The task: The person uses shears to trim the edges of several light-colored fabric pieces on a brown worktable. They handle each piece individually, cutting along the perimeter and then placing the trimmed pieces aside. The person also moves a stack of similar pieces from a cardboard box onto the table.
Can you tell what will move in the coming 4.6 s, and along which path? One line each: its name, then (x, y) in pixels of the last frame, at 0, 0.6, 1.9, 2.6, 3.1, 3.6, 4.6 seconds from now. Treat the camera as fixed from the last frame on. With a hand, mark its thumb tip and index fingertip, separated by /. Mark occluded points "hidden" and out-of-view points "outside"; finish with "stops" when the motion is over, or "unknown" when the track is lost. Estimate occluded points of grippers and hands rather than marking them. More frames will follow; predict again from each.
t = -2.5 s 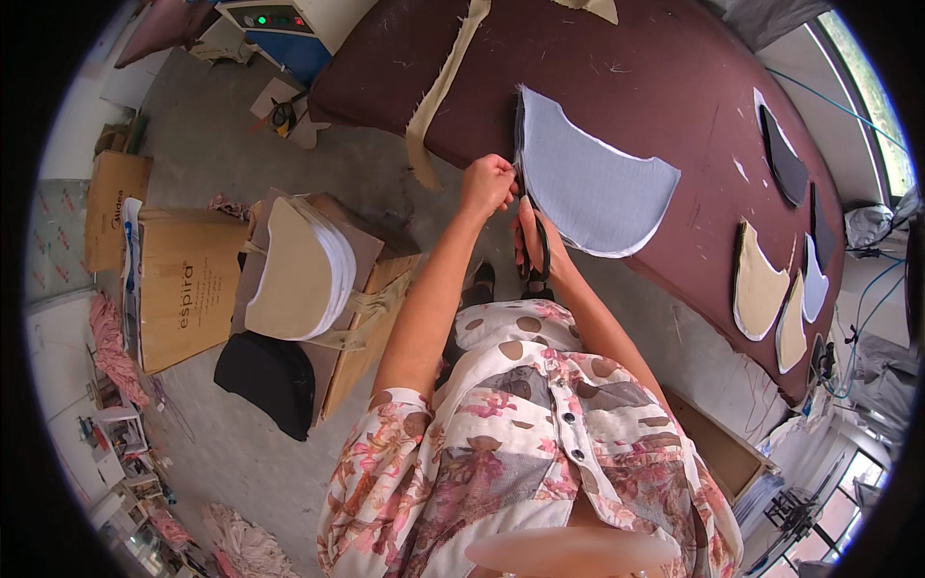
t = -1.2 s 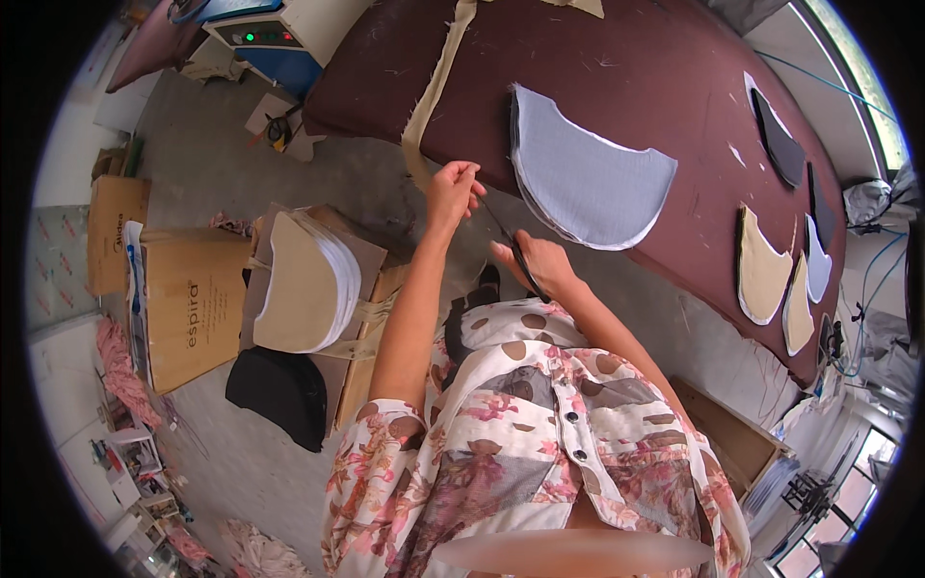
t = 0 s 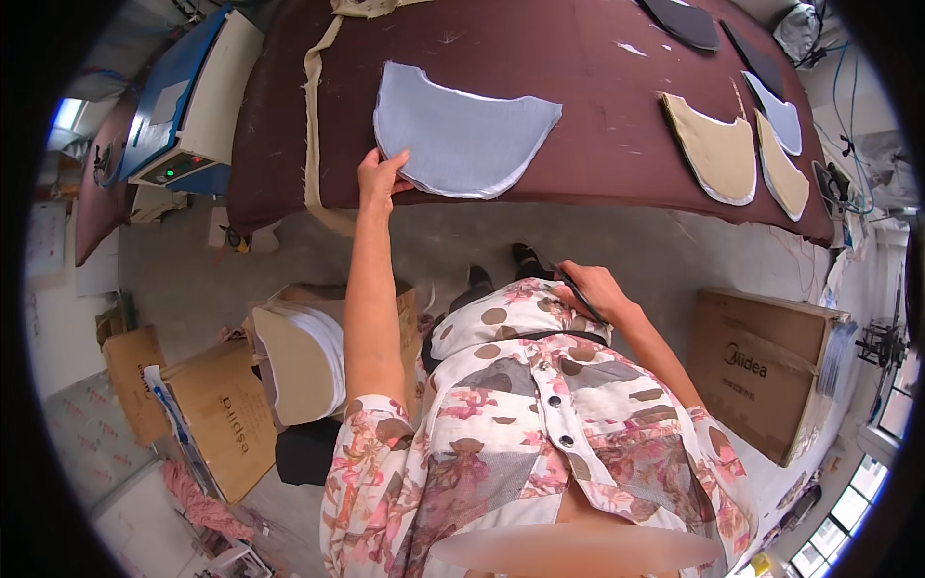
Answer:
black-handled shears: (564, 279) (573, 230) (504, 231) (490, 234) (493, 242) (458, 233) (441, 229)
light blue curved fabric piece: (460, 140) (463, 151) (416, 148) (403, 168) stops
left hand: (410, 151)/(403, 147) (429, 177)/(416, 167) (394, 204)/(403, 208) (394, 235)/(410, 236) (404, 231)/(412, 236) stops
right hand: (553, 287)/(565, 276) (561, 233)/(560, 240) (494, 244)/(517, 242) (491, 235)/(505, 247) (491, 247)/(509, 255) (458, 242)/(487, 243) (439, 239)/(472, 241)

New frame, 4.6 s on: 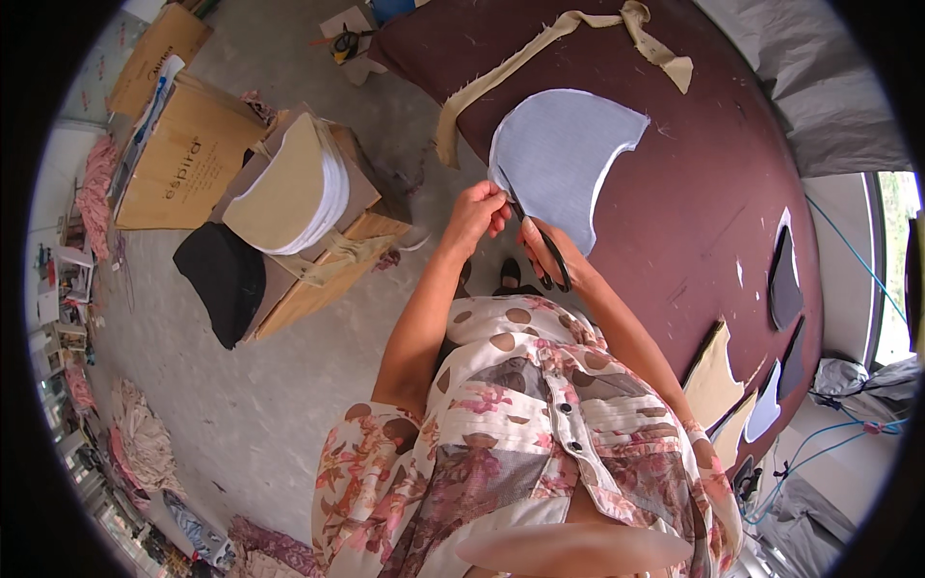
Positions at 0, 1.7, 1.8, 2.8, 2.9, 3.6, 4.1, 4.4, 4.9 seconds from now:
black-handled shears: (525, 218) (524, 197) (524, 197) (529, 224) (534, 234) (531, 207) (537, 191) (540, 187) (549, 174)
light blue curved fabric piece: (556, 156) (578, 168) (579, 167) (584, 169) (587, 171) (589, 171) (593, 173) (598, 172) (601, 174)
left hand: (504, 190)/(505, 200) (511, 196)/(511, 207) (512, 196)/(512, 208) (520, 155)/(515, 164) (521, 153)/(515, 164) (526, 153)/(520, 162) stops
right hand: (523, 222)/(527, 249) (533, 186)/(511, 224) (533, 186)/(511, 223) (535, 217)/(515, 248) (540, 224)/(518, 253) (542, 197)/(516, 229) (548, 183)/(516, 215) (552, 179)/(520, 210) (568, 160)/(528, 188)

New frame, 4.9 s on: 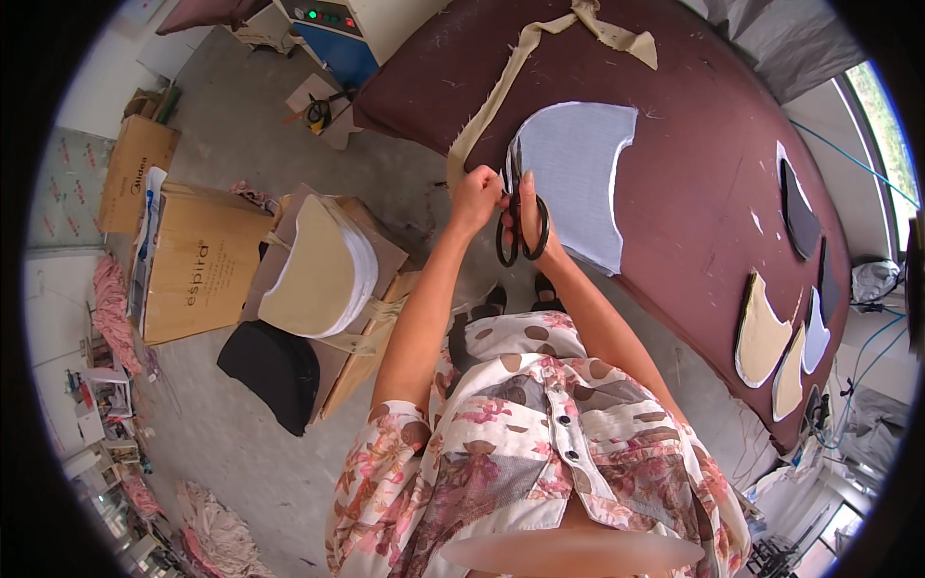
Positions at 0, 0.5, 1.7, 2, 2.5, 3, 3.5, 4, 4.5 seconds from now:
black-handled shears: (517, 194) (556, 275) (542, 255) (526, 249) (510, 244) (510, 246) (508, 240) (507, 238) (503, 230)
light blue curved fabric piece: (569, 173) (567, 178) (556, 177) (549, 176) (541, 177) stops
left hand: (498, 180)/(496, 188) (502, 206)/(501, 221) (507, 221)/(511, 233) (501, 220)/(506, 231) (492, 217)/(497, 229) (490, 218)/(493, 232) (486, 218)/(489, 232) (487, 207)/(484, 215) (486, 207)/(484, 221)
right hand: (530, 176)/(504, 212) (557, 273)/(558, 294) (537, 262)/(555, 276) (522, 249)/(538, 269) (512, 242)/(523, 267) (506, 244)/(522, 270) (504, 238)/(513, 266) (501, 240)/(512, 266) (501, 229)/(507, 257)

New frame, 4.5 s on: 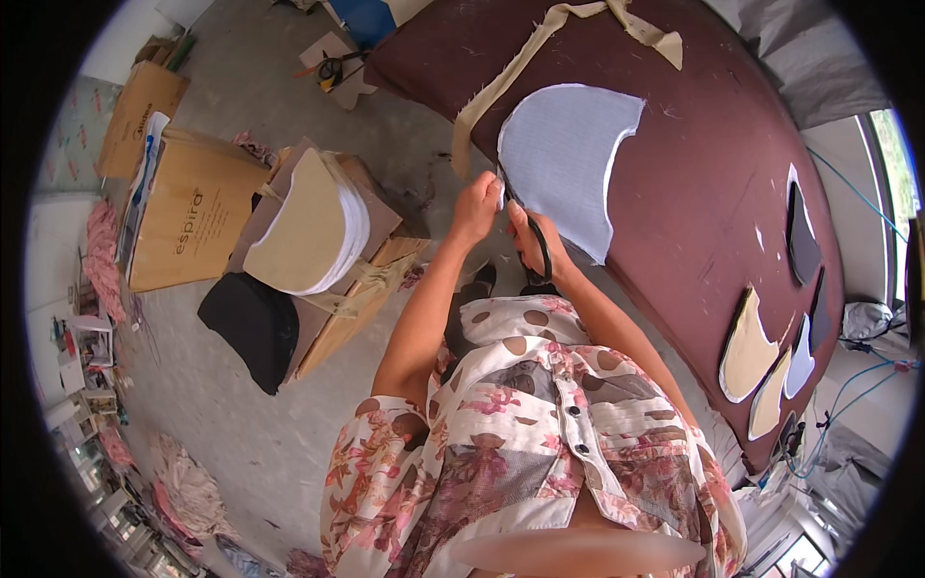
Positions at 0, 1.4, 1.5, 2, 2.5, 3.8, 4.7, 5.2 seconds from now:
black-handled shears: (516, 205) (633, 276) (666, 236) (692, 212) stops
light blue curved fabric piece: (559, 156) (566, 155) (570, 153) (592, 190) (589, 219) (611, 173) (621, 167) (621, 167)
light blue white-edged fabric piece: (799, 363) (799, 363) (799, 363) (799, 363) (799, 363) (799, 363) (802, 326) (862, 339)
left hand: (498, 179)/(494, 193) (529, 176)/(524, 177) (533, 185)/(529, 185) (535, 201)/(537, 201) (500, 197)/(509, 196) (488, 126)/(488, 115) (420, 177)/(407, 174) (578, 120)/(561, 96)
right hand: (513, 204)/(513, 233) (609, 260)/(628, 256) (645, 235)/(665, 239) (632, 273)/(630, 282) (592, 259)/(585, 249) (752, 282)/(753, 266) (819, 361)/(813, 372) (878, 347)/(880, 353)

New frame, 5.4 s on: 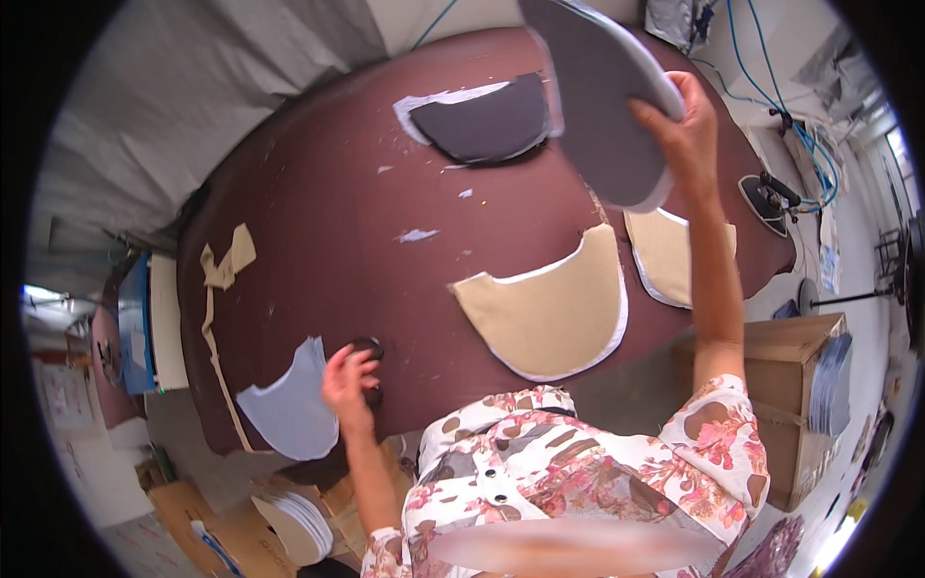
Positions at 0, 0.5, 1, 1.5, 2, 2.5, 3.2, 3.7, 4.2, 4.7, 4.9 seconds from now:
black-handled shears: (367, 361) (367, 361) (367, 361) (367, 361) (322, 348) (386, 386) (472, 432) (448, 425) (445, 427) (459, 416) (450, 417)
light blue white-edged fabric piece: (607, 101) (391, 298) (398, 301) (392, 313) (379, 310) (369, 327) (389, 360) stops
left hand: (350, 361)/(347, 349) (350, 352)/(364, 339) (344, 380)/(345, 370) (371, 360)/(381, 360) (353, 343)/(359, 344) (339, 364)/(344, 365) (362, 415)/(370, 413) (384, 421)/(393, 421) (381, 419)/(389, 420) (394, 423)/(406, 422) (392, 423)/(403, 421)
right hand: (637, 104)/(654, 87) (433, 278)/(440, 274) (442, 281)/(446, 278) (438, 311)/(442, 304) (373, 386)/(373, 374) (419, 399)/(398, 382) (482, 441)/(479, 423) (448, 424)/(465, 427) (450, 423)/(465, 428) (460, 416)/(475, 418) (453, 419)/(467, 418)

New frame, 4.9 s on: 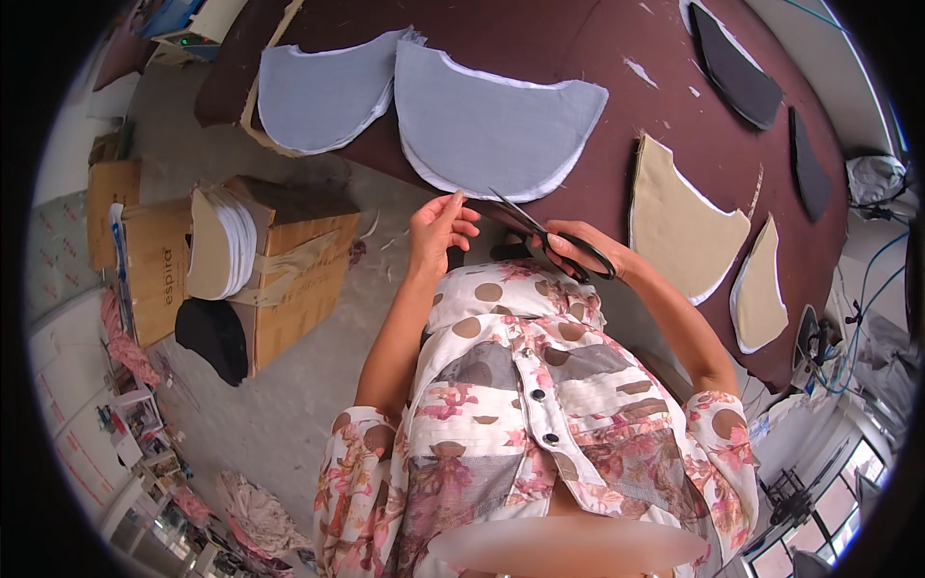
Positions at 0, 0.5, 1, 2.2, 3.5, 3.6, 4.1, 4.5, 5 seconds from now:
black-handled shears: (546, 234) (544, 231) (544, 232) (504, 210) (473, 202) (473, 203) (489, 210) (484, 197) (470, 192)
left hand: (458, 193)/(463, 201) (444, 186)/(454, 197) (457, 182)/(461, 191) (451, 182)/(454, 192) (445, 187)/(450, 196) (445, 187)/(451, 195) (437, 164)/(444, 183) (442, 169)/(450, 187) (445, 171)/(452, 188)
right hand: (550, 238)/(540, 249) (561, 226)/(541, 250) (561, 227)/(540, 249) (505, 216)/(505, 228) (468, 205)/(485, 224) (468, 206)/(487, 223) (481, 217)/(503, 229) (478, 198)/(484, 219) (465, 196)/(475, 218)

